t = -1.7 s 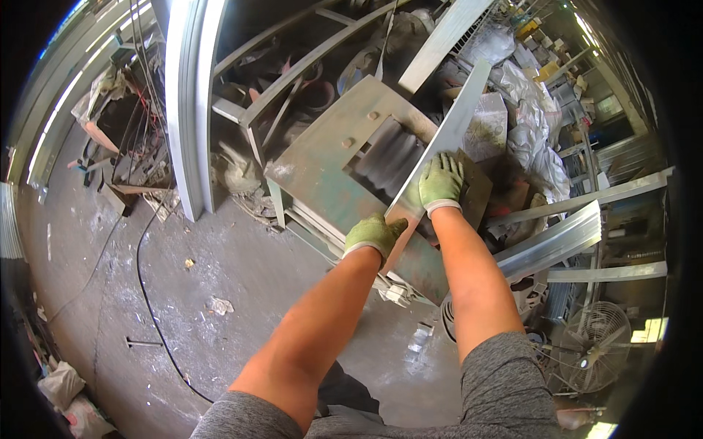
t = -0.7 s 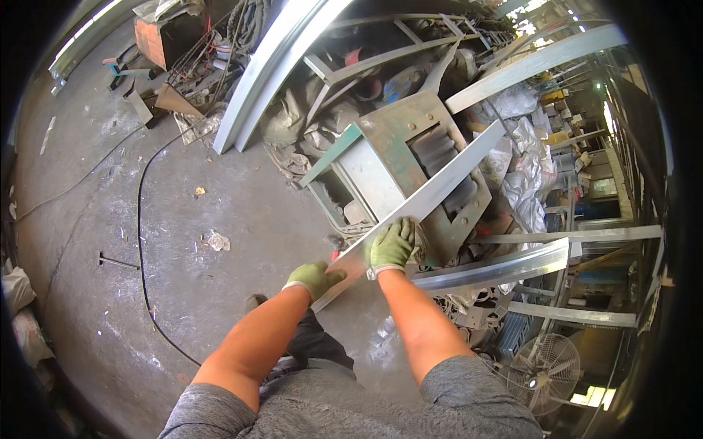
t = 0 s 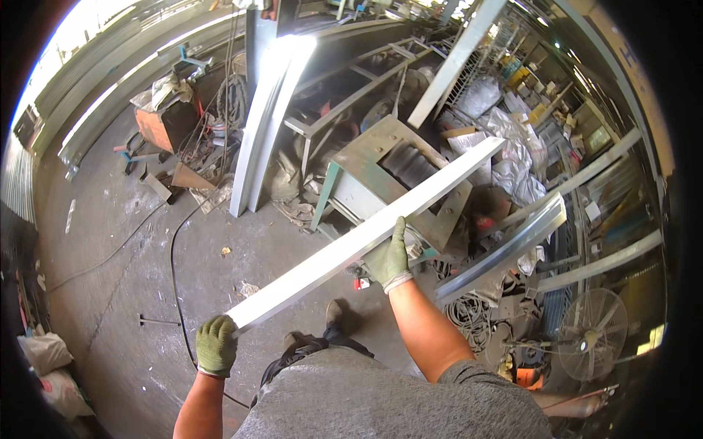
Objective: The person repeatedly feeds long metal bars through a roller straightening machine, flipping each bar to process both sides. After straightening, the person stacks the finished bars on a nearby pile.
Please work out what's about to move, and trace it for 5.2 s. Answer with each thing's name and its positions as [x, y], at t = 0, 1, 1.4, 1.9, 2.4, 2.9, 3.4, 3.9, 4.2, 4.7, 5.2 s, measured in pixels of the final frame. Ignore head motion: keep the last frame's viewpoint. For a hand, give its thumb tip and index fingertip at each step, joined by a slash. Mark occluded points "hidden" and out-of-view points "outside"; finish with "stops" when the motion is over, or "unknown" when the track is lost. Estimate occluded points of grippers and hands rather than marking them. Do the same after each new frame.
long silver metal bar: [368, 235] [399, 143] [347, 268] [353, 266] [392, 219] [386, 225] [358, 264] [357, 262] [385, 224] [377, 233] [392, 222]
left hand: [236, 334]/[232, 324] [244, 283]/[241, 259] [225, 323]/[207, 288] [248, 367]/[244, 359] [307, 319]/[300, 316] [297, 329]/[293, 325] [268, 366]/[264, 362] [267, 364]/[264, 356] [292, 332]/[288, 326] [290, 344]/[281, 337] [324, 292]/[314, 304]
right hand: [400, 220]/[367, 218] [402, 237]/[402, 232] [356, 271]/[350, 260] [357, 266]/[350, 262] [398, 214]/[394, 210] [391, 224]/[384, 218] [360, 260]/[357, 257] [357, 258]/[355, 256] [386, 224]/[381, 221] [365, 231]/[365, 226] [386, 192]/[392, 200]

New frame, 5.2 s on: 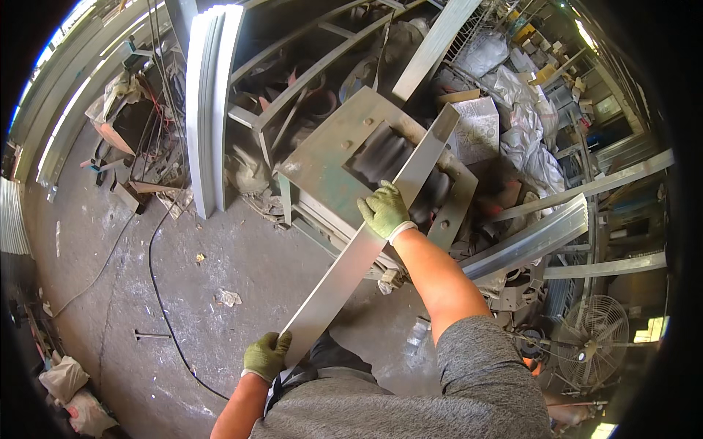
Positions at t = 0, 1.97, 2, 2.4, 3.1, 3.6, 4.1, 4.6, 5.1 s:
long silver metal bar: [368, 244] [335, 289] [331, 292] [313, 308] [357, 242] [330, 281] [317, 303] [354, 245] [366, 232]
left hand: [287, 336]/[280, 342] [248, 380]/[245, 382] [243, 385]/[242, 388] [230, 391]/[230, 395] [276, 358]/[279, 342] [260, 387]/[258, 370] [243, 406]/[242, 391] [277, 349]/[268, 341] [291, 334]/[282, 333]
right hand: [360, 200]/[370, 208] [308, 275]/[319, 282] [301, 287]/[312, 293] [274, 333]/[279, 326] [319, 237]/[334, 243] [285, 292]/[303, 297] [255, 344]/[273, 350] [316, 233]/[331, 242] [334, 221]/[345, 228]

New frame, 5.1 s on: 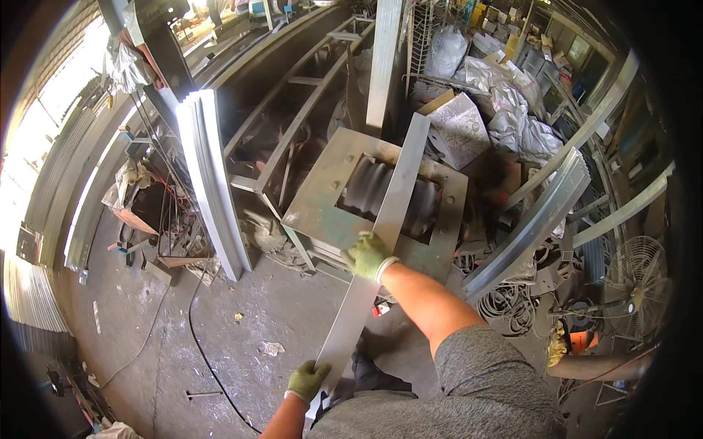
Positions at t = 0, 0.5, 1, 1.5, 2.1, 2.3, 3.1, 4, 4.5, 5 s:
long silver metal bar: [376, 258] [356, 295] [333, 342] [329, 359] [321, 375] [311, 391] [314, 372] [238, 279] [177, 190] [187, 167]
left hand: [327, 365]/[320, 366] [314, 379]/[312, 383] [301, 405]/[299, 407] [295, 419]/[294, 420] [282, 431]/[282, 433] [269, 438]/outside [261, 420]/[238, 409] [288, 281]/[239, 247] [215, 214]/[187, 190] [221, 204]/[201, 186]
right hand: [344, 255]/[356, 259] [334, 281]/[349, 285] [320, 319]/[335, 322] [312, 340]/[326, 342] [298, 362]/[313, 364] [288, 374]/[291, 365] [329, 325]/[321, 320] [316, 327]/[311, 319] [434, 332]/[435, 328] [390, 326]/[393, 324]

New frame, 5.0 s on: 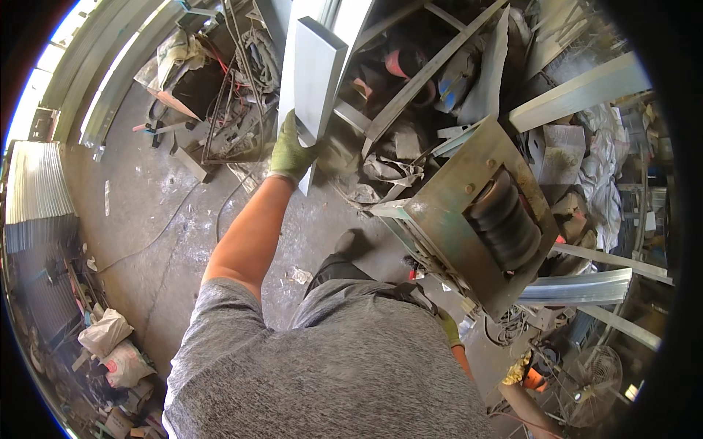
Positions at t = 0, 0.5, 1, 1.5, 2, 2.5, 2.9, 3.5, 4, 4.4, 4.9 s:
long silver metal bar: [313, 104] [317, 80] [327, 61] [330, 86] [332, 89] [325, 89] [325, 89] hidden hidden hidden hidden
left hand: [323, 141]/[298, 106] [327, 116]/[301, 90] [336, 102]/[307, 86] [334, 136]/[335, 140] [322, 124]/[322, 125] [348, 179]/[346, 177] [308, 271]/[306, 269] [328, 248]/[324, 245] [348, 243]/[342, 238] [346, 262]/[341, 262] [359, 298]/[353, 299]
right hand: [432, 314]/[433, 309] [427, 320]/[426, 316] [423, 316]/[422, 312] [422, 322]/[422, 317] [431, 321]/[431, 318] [433, 311]/[433, 311] [419, 308]/[421, 304] [400, 343]/[402, 338] [447, 347]/[449, 348] [533, 309]/[540, 316] [580, 278]/[587, 289]

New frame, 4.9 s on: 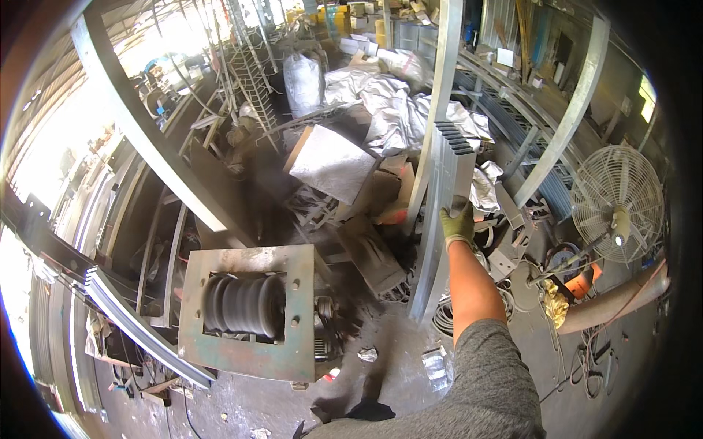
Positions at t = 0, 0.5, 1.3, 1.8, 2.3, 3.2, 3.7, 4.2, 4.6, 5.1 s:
long silver metal bar: [453, 230] [454, 229] [334, 400] [252, 410] [255, 399] [262, 375] [268, 337] [268, 273] [269, 246] [270, 287]
left hand: [268, 426]/[269, 429] [278, 438]/outside outside/[270, 428] outside outside outside outside/[269, 436] [273, 348]/[271, 351] [275, 332]/[273, 329] [283, 392]/[280, 394]
right hand: [444, 209]/[470, 199] [446, 219]/[466, 208] [358, 379]/[366, 352] [247, 391]/[254, 374] [240, 385]/[246, 379] [247, 362]/[259, 365] [259, 356]/[271, 359] [343, 389]/[344, 392] [357, 400]/[358, 401] [311, 363]/[313, 361]

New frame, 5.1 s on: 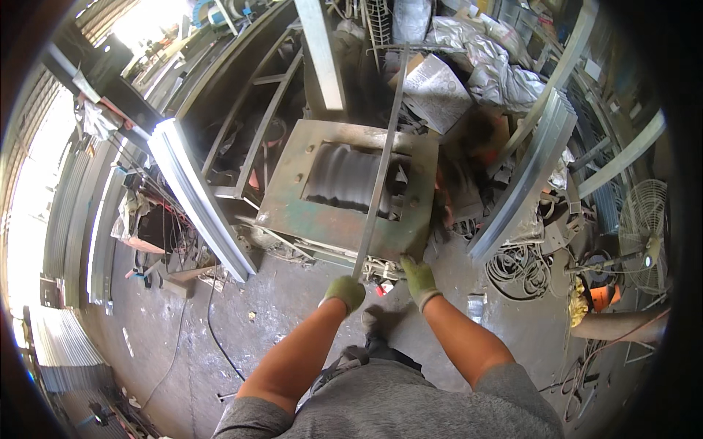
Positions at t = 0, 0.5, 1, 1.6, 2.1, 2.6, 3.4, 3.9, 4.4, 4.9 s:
long silver metal bar: [383, 170] [379, 218] [361, 283] [350, 324] [345, 280] [343, 236] [356, 226] [347, 264] [346, 299] [343, 317]
left hand: [361, 283]/[353, 288] [350, 355]/[345, 353] [326, 402]/[324, 396] [309, 438]/[304, 433] [315, 416]/[309, 407] [319, 361]/[309, 368] [335, 336]/[325, 346] [326, 370]/[317, 376] [321, 398]/[315, 402] [314, 418]/[310, 421]
right hand: [403, 256]/[399, 257] [371, 206]/[390, 212] [351, 280]/[369, 278] [322, 364]/[333, 362] [319, 298]/[354, 276] [325, 232]/[352, 208] [345, 200]/[357, 178] [334, 242]/[346, 216] [330, 288]/[341, 263] [320, 327]/[331, 302]

